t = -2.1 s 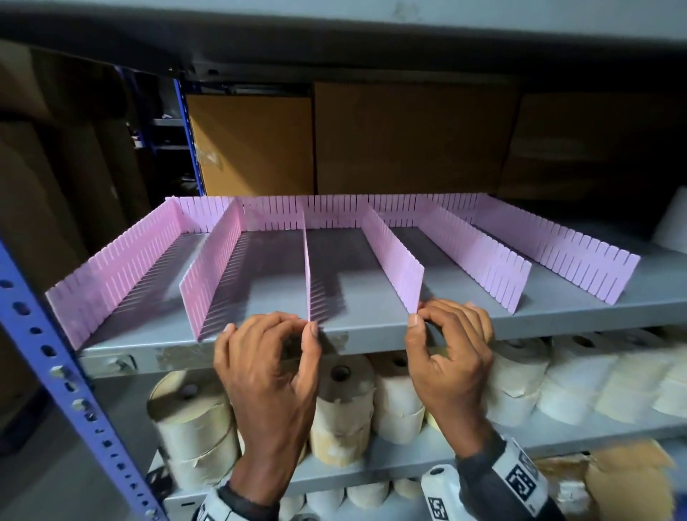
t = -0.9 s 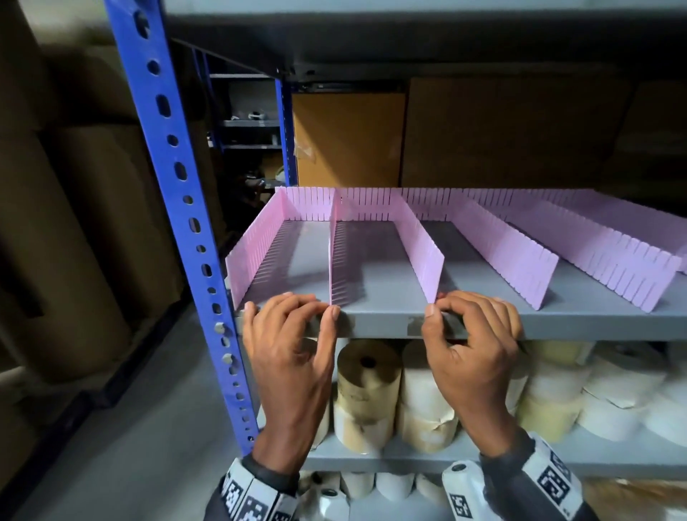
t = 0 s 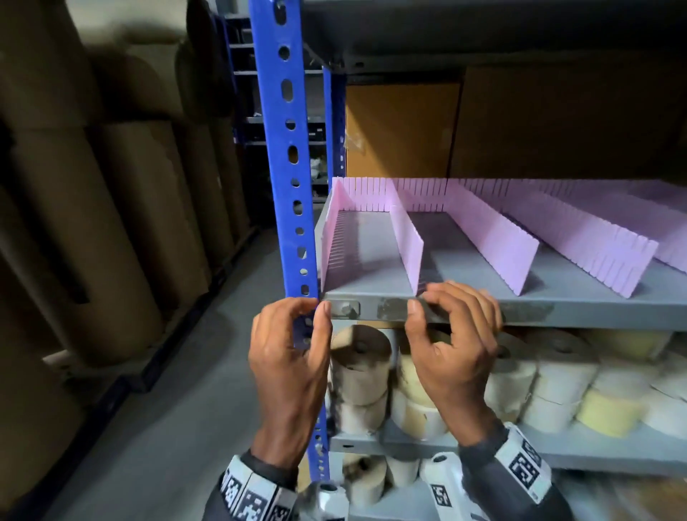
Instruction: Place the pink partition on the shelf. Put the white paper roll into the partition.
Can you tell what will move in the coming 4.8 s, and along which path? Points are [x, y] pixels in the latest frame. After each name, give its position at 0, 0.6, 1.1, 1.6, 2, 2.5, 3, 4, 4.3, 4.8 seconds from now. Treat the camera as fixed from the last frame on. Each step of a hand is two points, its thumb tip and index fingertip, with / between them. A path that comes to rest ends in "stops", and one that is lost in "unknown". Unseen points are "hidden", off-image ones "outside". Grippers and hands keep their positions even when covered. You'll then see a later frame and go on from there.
left hand: [323, 306]/[319, 312] [322, 290]/[313, 300] [340, 319]/[333, 324] outside/[682, 475] outside outside outside outside outside outside
right hand: [421, 300]/[426, 300] [419, 295]/[422, 300] [430, 321]/[437, 314] outside outside outside outside outside unknown

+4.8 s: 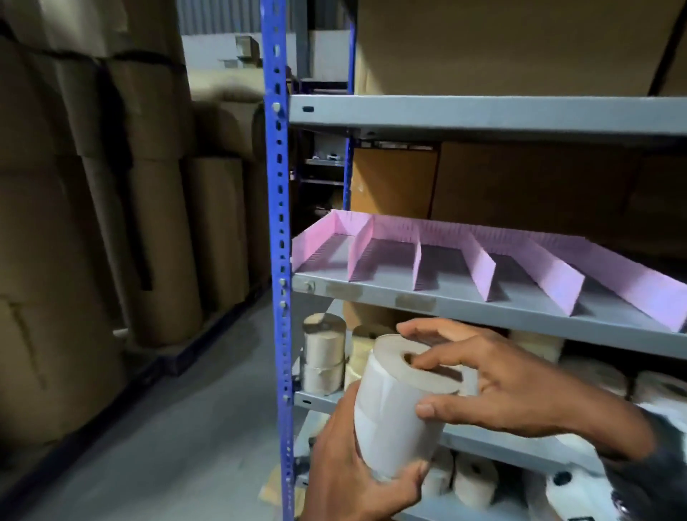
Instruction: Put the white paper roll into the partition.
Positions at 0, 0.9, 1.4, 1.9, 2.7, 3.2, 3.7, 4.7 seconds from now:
white paper roll: [403, 405] [325, 260] [335, 251] [346, 233] [355, 226] [350, 223] [353, 218] [353, 218]
left hand: [429, 472]/[380, 371] [335, 346]/[321, 296] [346, 324]/[330, 280] [339, 330]/[330, 287] [339, 316]/[332, 284] [337, 332]/[332, 287] [366, 384]/[366, 344] outside
right hand: [426, 414]/[404, 369] [299, 243]/[309, 231] [312, 233]/[335, 232] [331, 218]/[353, 212] [344, 212]/[359, 210] [335, 199]/[345, 190] [407, 350]/[415, 336] outside

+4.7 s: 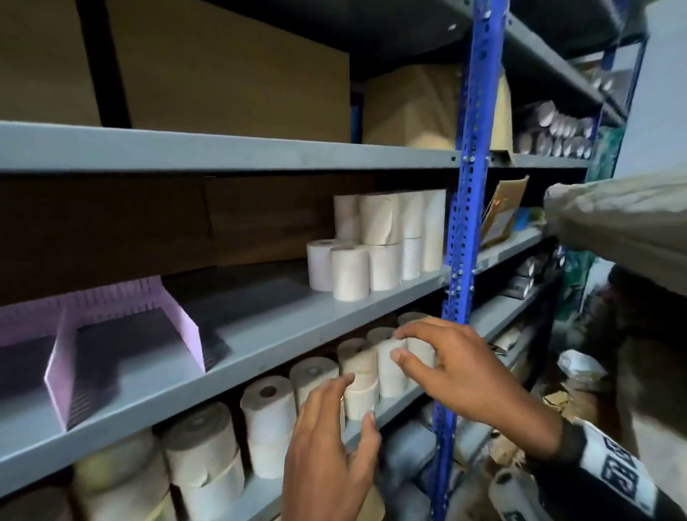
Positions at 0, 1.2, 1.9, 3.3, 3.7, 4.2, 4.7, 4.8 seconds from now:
white paper roll: [350, 273] [352, 274] [322, 417] hidden hidden hidden outside outside
left hand: [376, 425]/[363, 385] [374, 289]/[340, 278] [356, 453]/[300, 400] unknown
right hand: [395, 355]/[390, 338] [352, 265]/[356, 264] [350, 399]/[315, 381] unknown

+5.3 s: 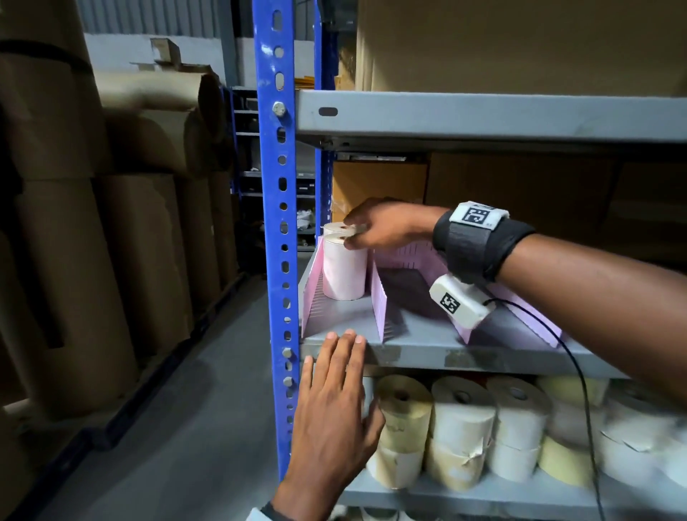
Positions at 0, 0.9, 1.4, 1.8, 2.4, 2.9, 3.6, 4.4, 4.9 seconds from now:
left hand: [382, 406]/[362, 338] outside outside outside outside outside outside outside outside/[571, 517]
right hand: [346, 243]/[347, 222] outside outside outside outside outside outside unknown

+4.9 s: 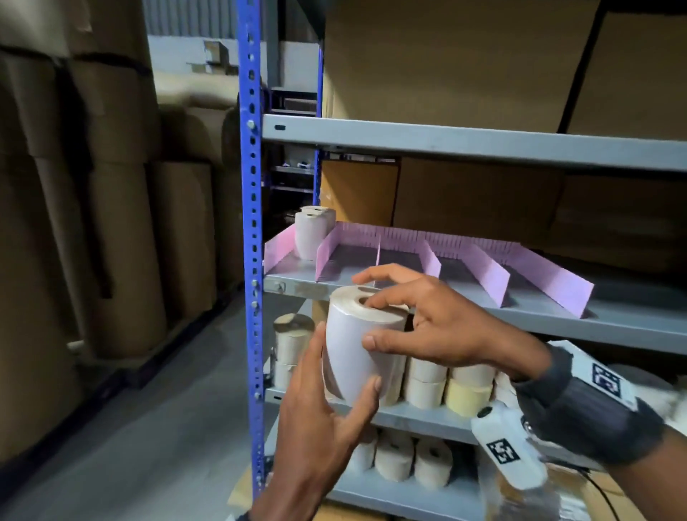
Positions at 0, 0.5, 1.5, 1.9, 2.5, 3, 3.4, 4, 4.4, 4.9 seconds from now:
white paper roll: [363, 344] [341, 283] [355, 248] [355, 238] [356, 236] stops
left hand: [379, 388]/[332, 322] [357, 366]/[343, 316] [360, 314]/[353, 291] [356, 314]/[353, 291] [356, 315]/[353, 291] [357, 330]/[354, 294] [363, 331]/[361, 301] [562, 412]/[569, 411] outside outside
right hand: [366, 341]/[358, 318] [328, 268]/[334, 257] [351, 239]/[357, 229] [352, 230]/[364, 221] [355, 228]/[363, 218] [353, 224]/[365, 217] [384, 271]/[389, 258] [645, 409]/[641, 400] outside outside

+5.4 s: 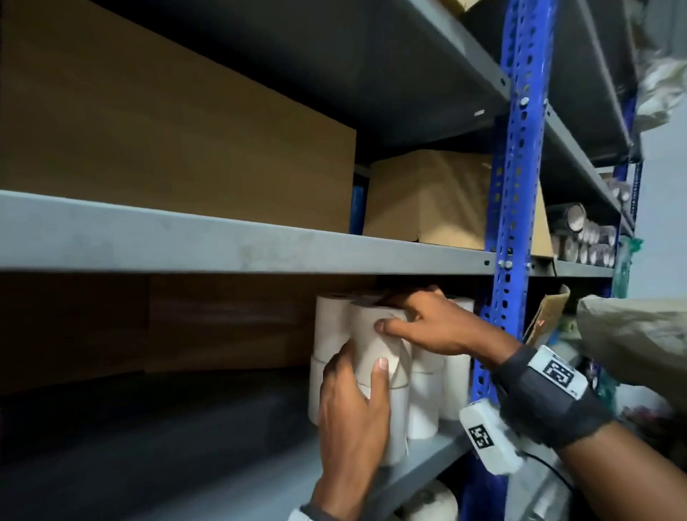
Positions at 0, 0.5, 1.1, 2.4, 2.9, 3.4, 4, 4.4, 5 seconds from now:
off-white paper roll with loose flap: [380, 344] [396, 349] [400, 348] hidden hidden hidden hidden hidden hidden
left hand: [380, 358]/[349, 332] [416, 371]/[369, 326] [434, 384]/[378, 322] unknown
right hand: [378, 324]/[372, 308] [401, 338]/[391, 316] [414, 340]/[400, 311] unknown

